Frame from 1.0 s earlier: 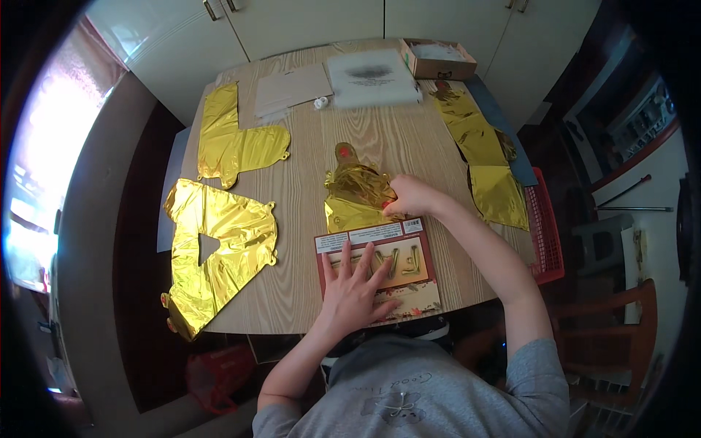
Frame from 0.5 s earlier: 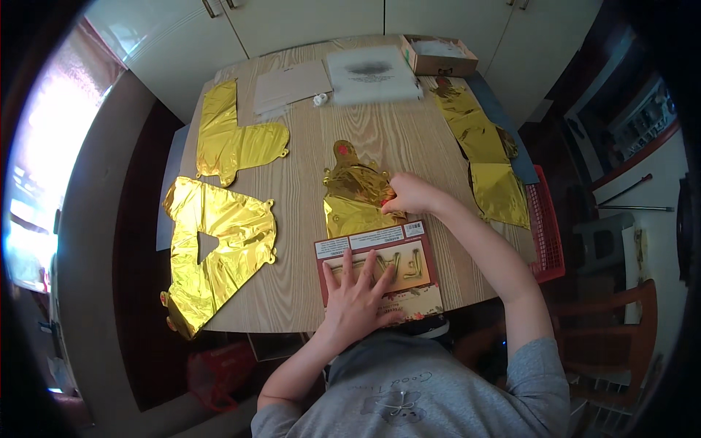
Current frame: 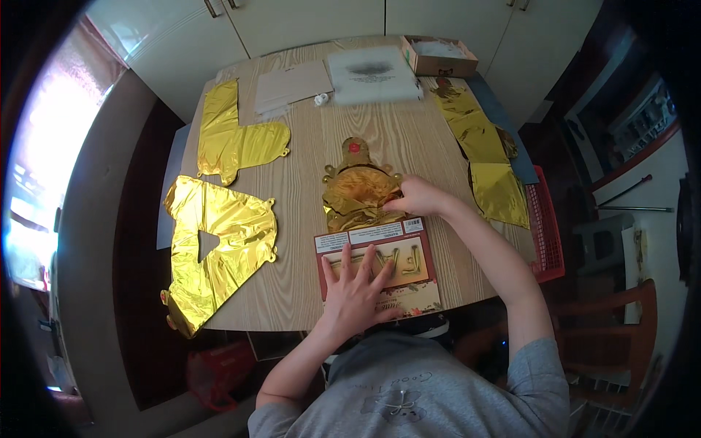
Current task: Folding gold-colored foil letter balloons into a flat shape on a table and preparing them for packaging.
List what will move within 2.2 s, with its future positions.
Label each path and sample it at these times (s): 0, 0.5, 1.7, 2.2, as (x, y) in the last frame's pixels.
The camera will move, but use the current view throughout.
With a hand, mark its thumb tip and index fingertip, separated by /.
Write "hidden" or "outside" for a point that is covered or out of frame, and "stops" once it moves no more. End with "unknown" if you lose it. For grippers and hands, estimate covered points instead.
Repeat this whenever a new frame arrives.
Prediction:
gold foil letter balloon: (359, 195) (361, 200) (369, 255) (377, 260)
right hand: (385, 210)/(393, 199) (386, 216)/(386, 203) (404, 265)/(392, 251) (403, 263)/(395, 253)

